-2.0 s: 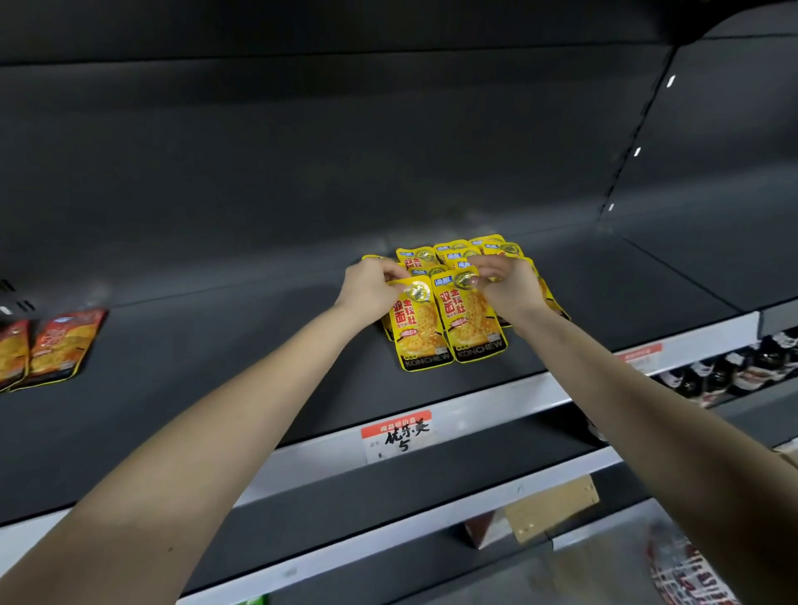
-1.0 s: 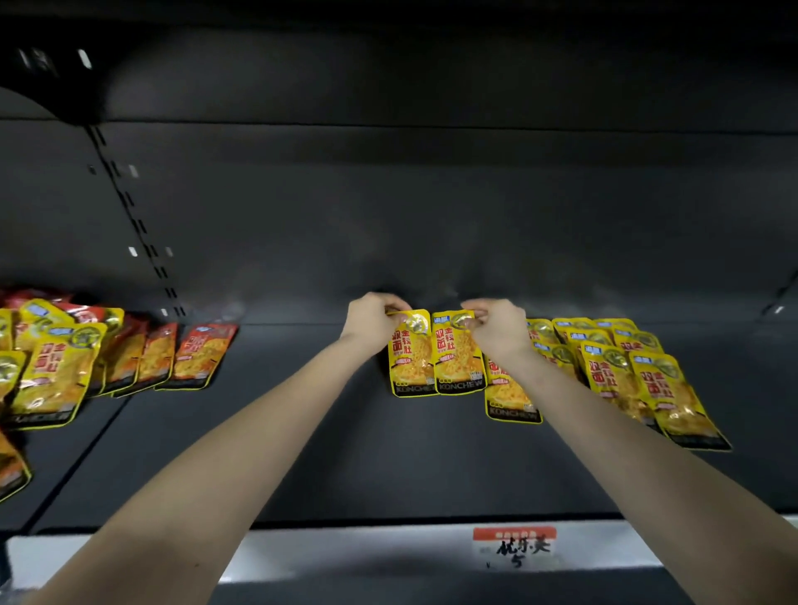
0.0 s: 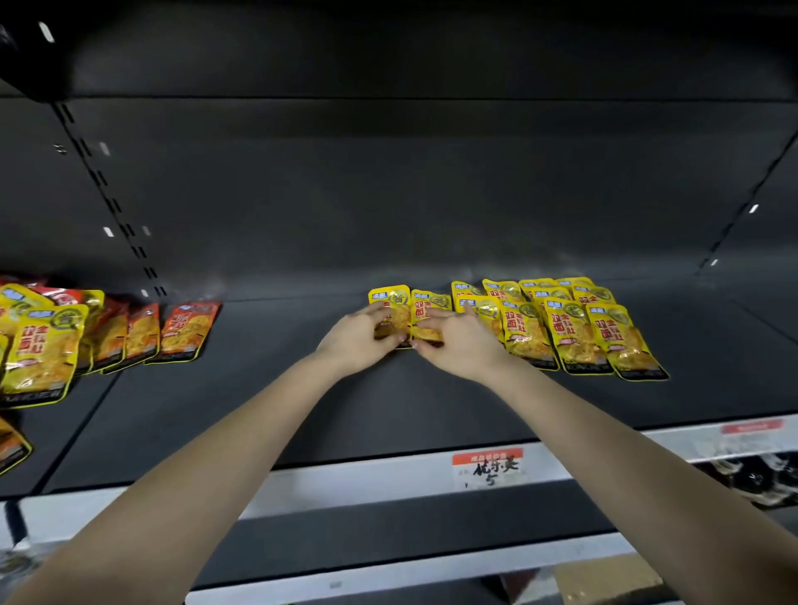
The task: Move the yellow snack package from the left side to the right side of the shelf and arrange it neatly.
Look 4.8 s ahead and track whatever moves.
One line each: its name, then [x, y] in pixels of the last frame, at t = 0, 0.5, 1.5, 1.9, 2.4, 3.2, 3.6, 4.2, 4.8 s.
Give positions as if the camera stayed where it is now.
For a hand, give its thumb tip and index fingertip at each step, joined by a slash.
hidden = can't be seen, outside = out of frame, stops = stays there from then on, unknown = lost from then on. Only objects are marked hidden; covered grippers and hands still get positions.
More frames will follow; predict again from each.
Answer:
yellow snack packet: hidden hidden hidden outside [26, 377] [246, 311] [414, 327] [599, 358] [619, 357]
yellow snack packet: hidden hidden hidden [39, 351] [63, 334] [291, 292] [458, 314] [641, 354] [643, 345]
left hand: [403, 333]/[397, 308] [407, 332]/[394, 300] [50, 355]/[57, 324] outside outside [221, 267]/[219, 261] [393, 280]/[390, 280] [563, 316]/[569, 306] [580, 315]/[574, 312]
right hand: [413, 339]/[417, 321] [414, 336]/[417, 314] [91, 352]/[82, 317] [12, 371]/[39, 294] [52, 338]/[76, 278] [292, 289]/[306, 260] [459, 309]/[467, 286] [644, 349]/[642, 325] [666, 345]/[647, 319]

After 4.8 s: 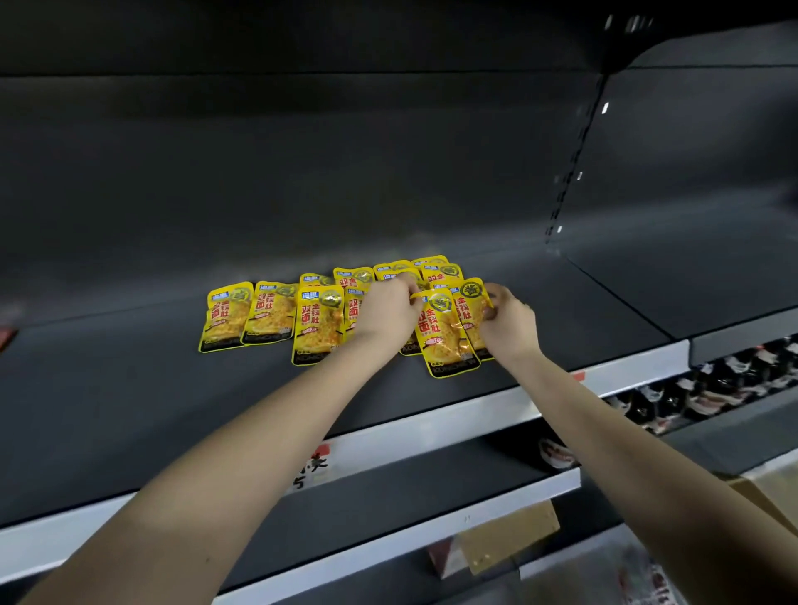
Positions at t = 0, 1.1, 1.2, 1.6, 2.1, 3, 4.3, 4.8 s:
yellow snack packet: hidden hidden hidden hidden outside outside [253, 324] [251, 345]
yellow snack packet: hidden hidden hidden outside outside outside [297, 322] [302, 339]
left hand: [416, 294]/[414, 292] [197, 323]/[213, 296] [125, 342]/[140, 308] outside outside outside [243, 279]/[247, 280] [248, 303]/[247, 304]
right hand: [496, 314]/[483, 290] [268, 336]/[238, 317] [210, 345]/[180, 327] outside outside outside [295, 272]/[285, 271] [291, 293]/[285, 294]

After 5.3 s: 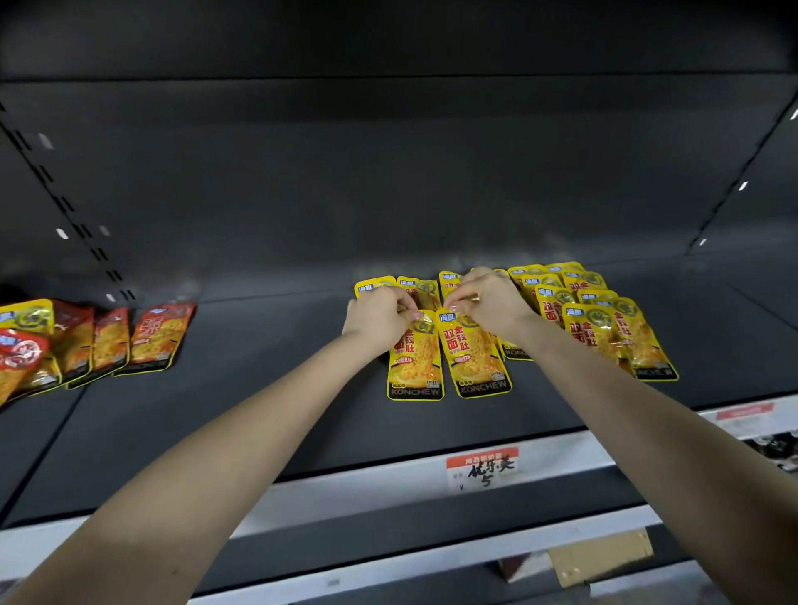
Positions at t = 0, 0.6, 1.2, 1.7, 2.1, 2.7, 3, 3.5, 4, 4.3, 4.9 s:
yellow snack packet: [373, 289] [373, 289] [373, 289] [373, 289] [373, 289] [375, 319] [375, 318] [375, 304] stops
yellow snack packet: [420, 292] [420, 292] [420, 292] [420, 292] [420, 292] [418, 312] [417, 318] [411, 306] [376, 311] stops
yellow snack packet: [415, 355] [448, 360] [509, 367] [503, 374] stops
yellow snack packet: [474, 353] [503, 360] [557, 364] [549, 351] [549, 351] [549, 351] [549, 351] [549, 351] hidden hidden hidden
left hand: [418, 307]/[415, 311] [442, 306]/[443, 311] [496, 320]/[486, 323] [436, 291]/[439, 281] [345, 297]/[338, 280] [375, 312]/[358, 285] [383, 310]/[364, 281] [392, 321]/[386, 288] [92, 339]/[108, 307] outside outside
right hand: [452, 302]/[442, 299] [484, 307]/[474, 309] [539, 313]/[524, 318] [487, 288]/[473, 287] [400, 295]/[391, 278] [390, 307]/[385, 273] [393, 313]/[394, 284] [406, 318]/[397, 292] [135, 336]/[111, 310] outside outside

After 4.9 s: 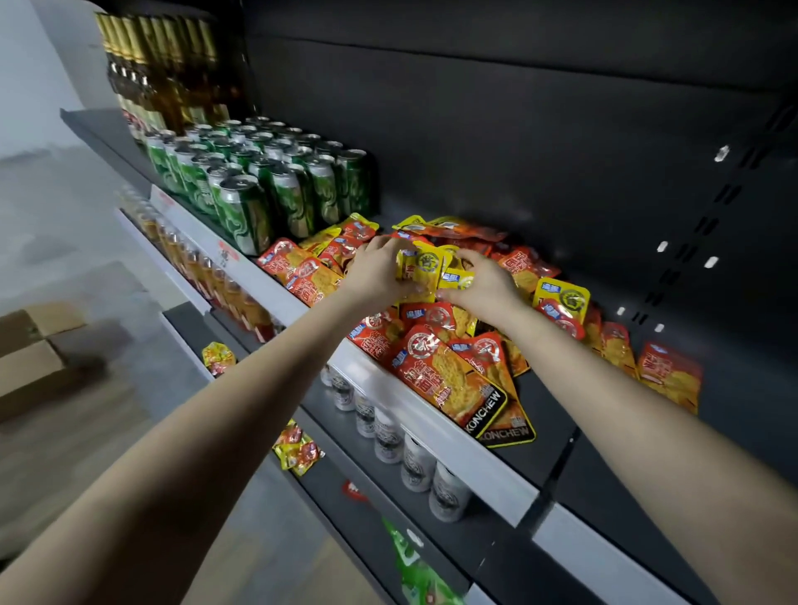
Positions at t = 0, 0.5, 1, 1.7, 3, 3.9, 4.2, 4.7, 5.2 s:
yellow snack packet: [421, 271] [442, 279] [598, 298] outside outside stops
yellow snack packet: [456, 287] [474, 310] [637, 332] outside outside stops
yellow snack packet: hidden hidden [390, 289] [390, 289] [390, 289] [399, 287] [380, 286] [507, 273] outside
yellow snack packet: hidden hidden hidden hidden [455, 290] [428, 274] [421, 273] [583, 261] outside
left hand: [422, 286]/[409, 241] [446, 255]/[434, 248] [563, 234]/[557, 226] outside [740, 393]/[741, 366] [393, 267]/[384, 247] [375, 258]/[369, 252] [496, 220]/[490, 214] outside
right hand: [437, 290]/[458, 246] [467, 284]/[477, 270] [649, 282]/[641, 272] outside outside [441, 281]/[449, 248] [434, 256]/[441, 228] [617, 240]/[614, 220] outside

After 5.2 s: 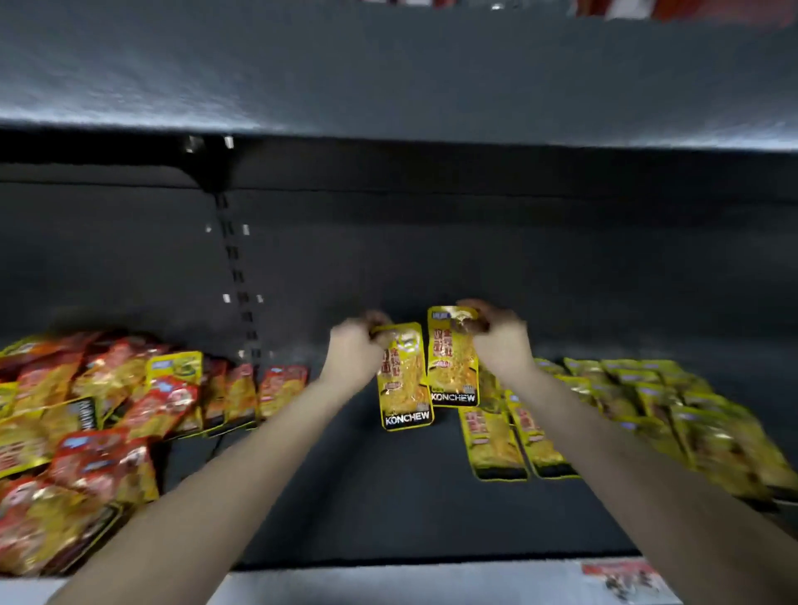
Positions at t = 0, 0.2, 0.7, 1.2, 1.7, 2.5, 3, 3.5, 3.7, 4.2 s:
yellow snack packet: [403, 377] [471, 406] [514, 464] [523, 480] [509, 450] [501, 423] stops
yellow snack packet: [453, 355] [521, 387] [565, 455] [580, 474] [570, 453] [552, 424] stops
yellow snack packet: hidden hidden hidden hidden hidden outside outside outside outside [62, 350]
left hand: [391, 330]/[389, 324] [459, 358]/[459, 358] [497, 414]/[489, 411] [520, 433]/[509, 406] [510, 478]/[504, 428] [405, 443]/[406, 388] outside outside outside outside
right hand: [469, 321]/[458, 303] [542, 352]/[515, 333] [562, 411]/[542, 395] [567, 428]/[543, 403] [542, 476]/[529, 431] [412, 418]/[391, 379] [78, 439]/[45, 405] [22, 455]/[7, 393] [28, 456]/[16, 407] [102, 340]/[109, 333]

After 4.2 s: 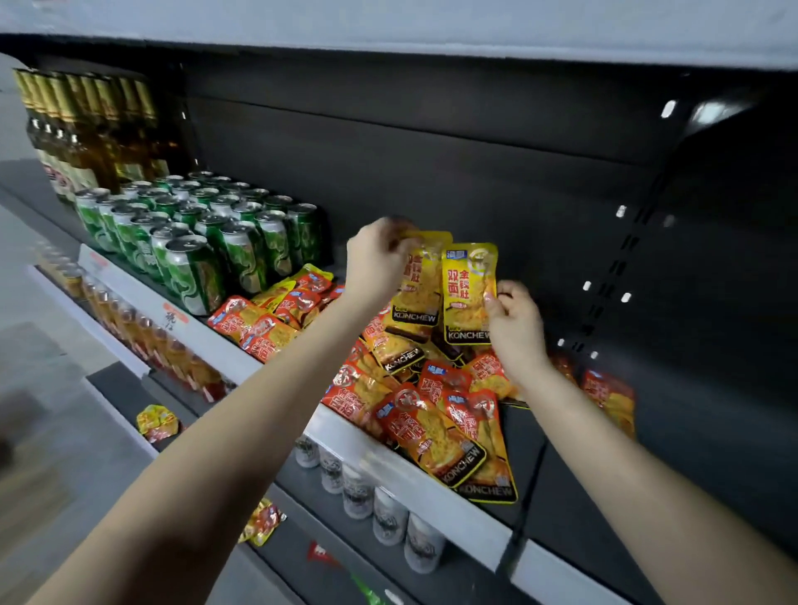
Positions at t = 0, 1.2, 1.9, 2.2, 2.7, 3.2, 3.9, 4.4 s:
yellow snack packet: [418, 284] outside outside stops
yellow snack packet: [470, 294] outside outside outside stops
yellow snack packet: [510, 342] [510, 342] [510, 342] [510, 342] [510, 342] [492, 343] [613, 351] [648, 395]
red snack packet: [500, 370] [500, 370] [500, 370] [500, 370] [500, 370] [500, 370] [524, 345] [518, 353]
left hand: [413, 238]/[414, 232] outside outside [704, 439]/[720, 427] [415, 340]/[425, 314] [439, 340]/[440, 312] [541, 391]/[540, 357] [593, 432]/[581, 390]
right hand: [486, 294]/[485, 287] outside outside outside [516, 358]/[516, 330] [498, 339]/[501, 304] [633, 322]/[628, 304] [684, 358]/[679, 341]

